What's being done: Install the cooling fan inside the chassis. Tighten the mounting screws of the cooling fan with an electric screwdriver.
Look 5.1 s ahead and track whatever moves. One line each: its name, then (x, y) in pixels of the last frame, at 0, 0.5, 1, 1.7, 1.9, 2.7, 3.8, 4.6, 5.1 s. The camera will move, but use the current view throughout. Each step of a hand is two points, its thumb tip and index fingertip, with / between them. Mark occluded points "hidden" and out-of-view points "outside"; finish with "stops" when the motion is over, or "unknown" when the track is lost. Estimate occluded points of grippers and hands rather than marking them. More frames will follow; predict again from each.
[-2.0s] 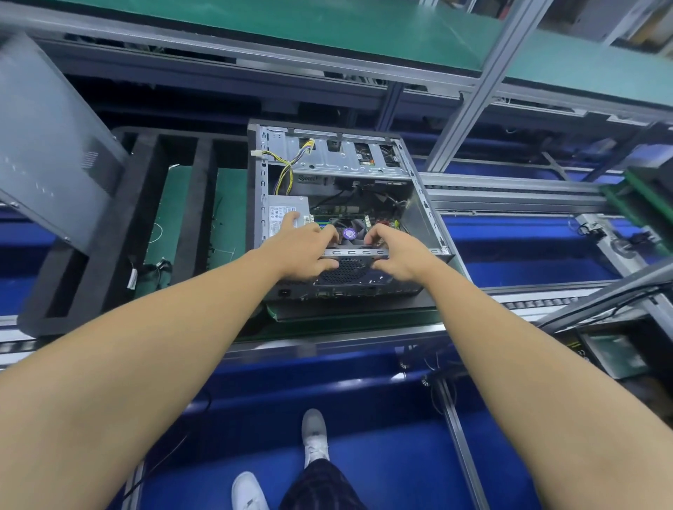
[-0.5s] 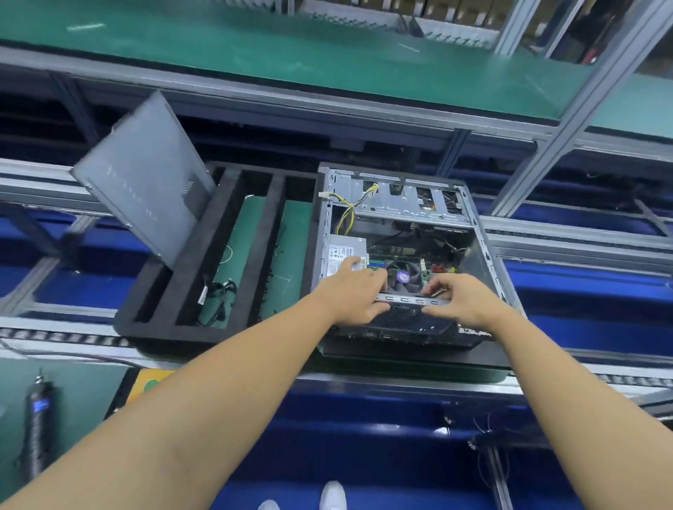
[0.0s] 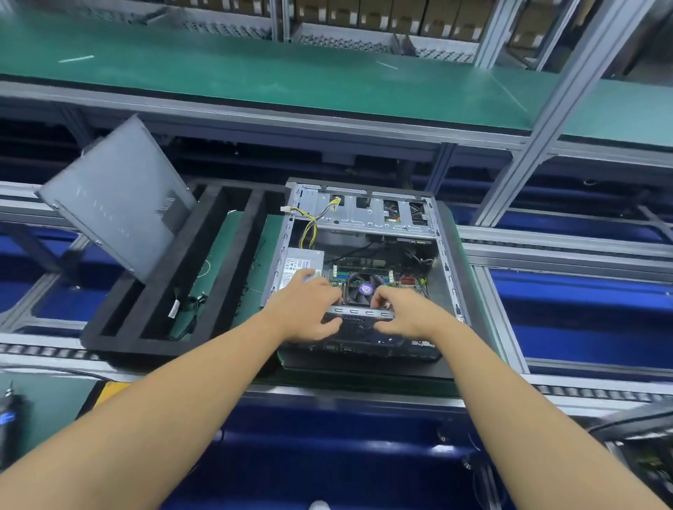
black corded electric screwdriver: (6, 431) (6, 431) (6, 431) (6, 431) outside (51, 372) (263, 309) (262, 317) (230, 301)
left hand: (341, 319)/(327, 310) (352, 313)/(343, 277) (259, 248)/(274, 251) (27, 355)/(62, 351) outside (49, 357)/(57, 347) (234, 300)/(240, 301) (250, 296)/(256, 297) (237, 248)/(245, 249)
right hand: (376, 325)/(375, 311) (364, 328)/(367, 286) (293, 284)/(288, 275) (64, 350)/(68, 360) (36, 381)/(54, 371) (19, 407)/(44, 352) (238, 316)/(275, 290) (238, 321)/(274, 295) (209, 314)/(227, 270)

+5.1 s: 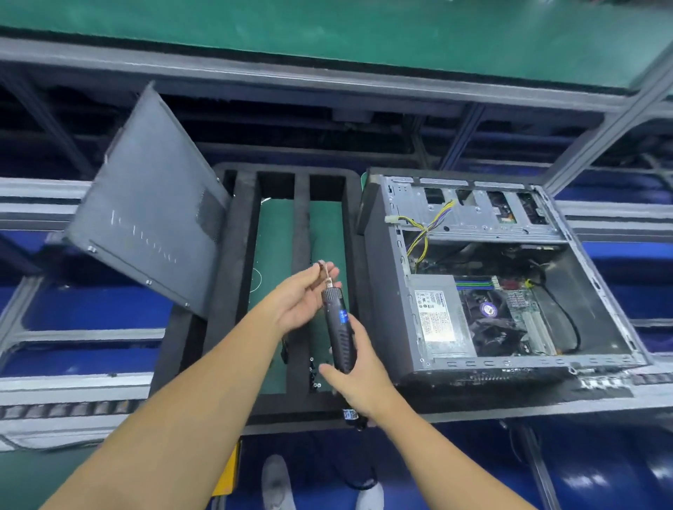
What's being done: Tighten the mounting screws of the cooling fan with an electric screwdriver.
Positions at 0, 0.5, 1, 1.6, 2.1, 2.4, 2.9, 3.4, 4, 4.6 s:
black corded electric screwdriver: (342, 345) (343, 350) (342, 351) (335, 347) (334, 345) (334, 345) (337, 341) (337, 338) (352, 357) (521, 453)
small fan screw: (322, 263) (319, 266) (314, 262) (311, 262) (309, 259) (312, 260) (315, 256) (313, 257) (336, 261) (474, 299)
left hand: (322, 268)/(333, 268) (318, 269)/(326, 269) (317, 268)/(324, 267) (315, 262)/(315, 262) (313, 259)/(315, 260) (315, 261)/(317, 261) (316, 257)/(323, 260) (313, 257)/(320, 262) (336, 271)/(348, 263) (446, 288)/(462, 279)
right hand: (320, 364)/(338, 310) (322, 374)/(338, 312) (325, 378)/(340, 311) (316, 374)/(334, 307) (319, 373)/(334, 304) (318, 373)/(335, 303) (320, 367)/(340, 301) (321, 358)/(348, 293) (330, 378)/(348, 310) (459, 449)/(465, 372)

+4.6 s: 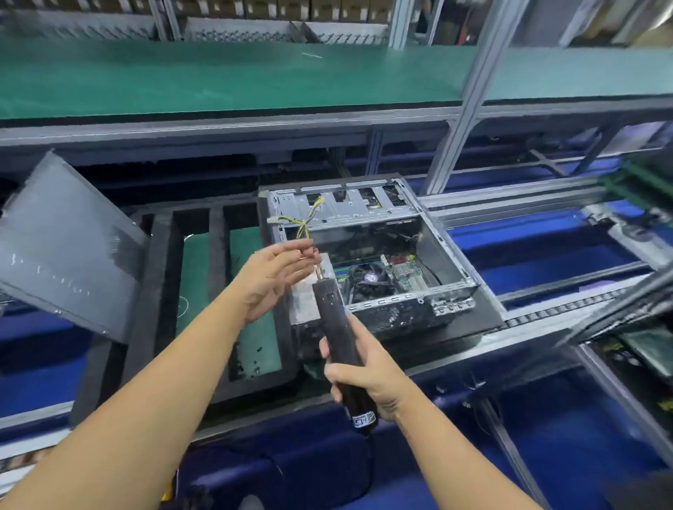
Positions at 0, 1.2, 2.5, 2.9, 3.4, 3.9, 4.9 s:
black corded electric screwdriver: (343, 347) (460, 391) (452, 415) (450, 415) (446, 411) (437, 401) (445, 393)
small fan screw: (314, 256) hidden (430, 320) (426, 322) (420, 322) (410, 316) (415, 313)
left hand: (301, 255)/(312, 246) (395, 307)/(398, 293) (400, 302)/(393, 290) stops
right hand: (322, 371)/(321, 313) (440, 407)/(444, 344) (432, 431)/(436, 365) (431, 432)/(434, 366) (427, 427)/(430, 364) (419, 415)/(423, 355) (424, 397)/(418, 355)

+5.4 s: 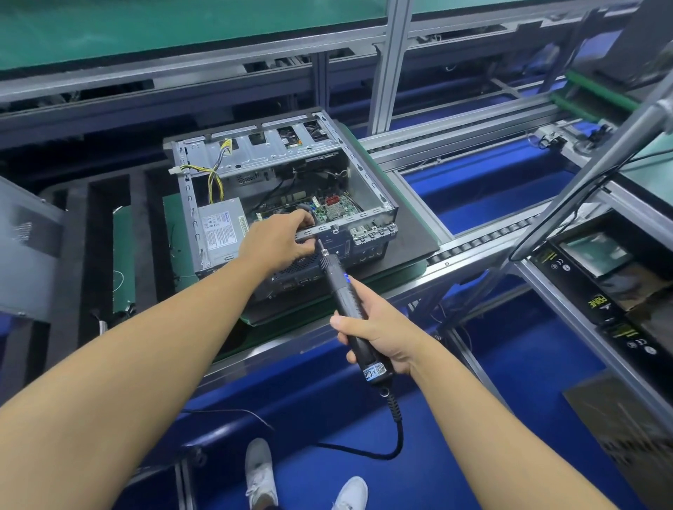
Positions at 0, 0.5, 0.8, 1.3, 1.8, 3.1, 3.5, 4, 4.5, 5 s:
black corded electric screwdriver: (353, 315) (352, 315) (350, 314) (354, 311) (367, 322) (256, 200) (199, 194) (205, 198) (191, 196) (198, 195)
left hand: (311, 238)/(309, 224) (313, 239)/(310, 225) (312, 240)/(310, 225) (312, 238)/(310, 225) (319, 239)/(311, 223) (174, 159)/(177, 190) (177, 264)/(188, 264) (177, 287)/(183, 283) (180, 339)/(192, 336) (199, 322)/(208, 324)
right hand: (328, 324)/(331, 279) (327, 328)/(329, 280) (324, 330)/(327, 280) (336, 330)/(329, 272) (345, 340)/(341, 282) (227, 207)/(237, 177) (181, 202)/(180, 176) (188, 209)/(184, 181) (171, 202)/(170, 179) (177, 199)/(179, 180)

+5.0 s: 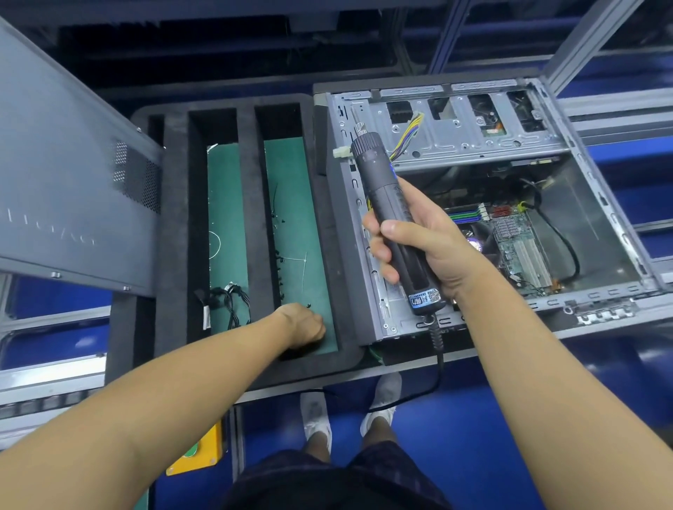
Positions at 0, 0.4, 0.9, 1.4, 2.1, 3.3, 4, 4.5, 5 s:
black corded electric screwdriver: (395, 221) (398, 222) (398, 222) (390, 231) (371, 240) (396, 240) (625, 417) (633, 502) outside
small fan screw: hidden hidden hidden hidden (286, 152) (323, 119) (654, 245) (672, 347) (561, 387)
left hand: (306, 324)/(312, 323) (302, 326)/(312, 324) (319, 323)/(314, 323) (299, 238)/(299, 235) (284, 155)/(289, 145) (321, 121)/(337, 116) (600, 252)/(596, 260) (467, 311)/(457, 282) (466, 313)/(461, 292)
right hand: (374, 229)/(361, 181) (377, 230)/(362, 182) (375, 230)/(363, 185) (366, 241)/(352, 184) (356, 266)/(335, 188) (372, 275)/(369, 171) (584, 448)/(599, 349) outside/(617, 422) outside/(547, 440)

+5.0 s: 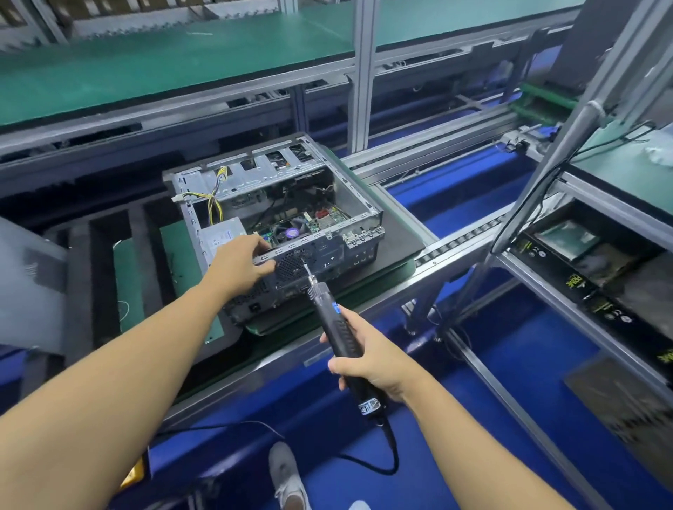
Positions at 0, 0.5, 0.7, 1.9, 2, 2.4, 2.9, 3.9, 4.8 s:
black corded electric screwdriver: (344, 345) (328, 349) (318, 346) (317, 333) (316, 335) (319, 334) (318, 334) (313, 333) (310, 334)
small fan screw: (306, 266) (288, 272) (277, 272) (278, 265) stops
right hand: (327, 365)/(326, 308) (314, 367)/(310, 315) (302, 363)/(299, 311) (301, 349)/(299, 298) (300, 352)/(299, 300) (306, 350)/(300, 298) (304, 350)/(298, 299) (300, 349)/(292, 301) (295, 349)/(291, 298)

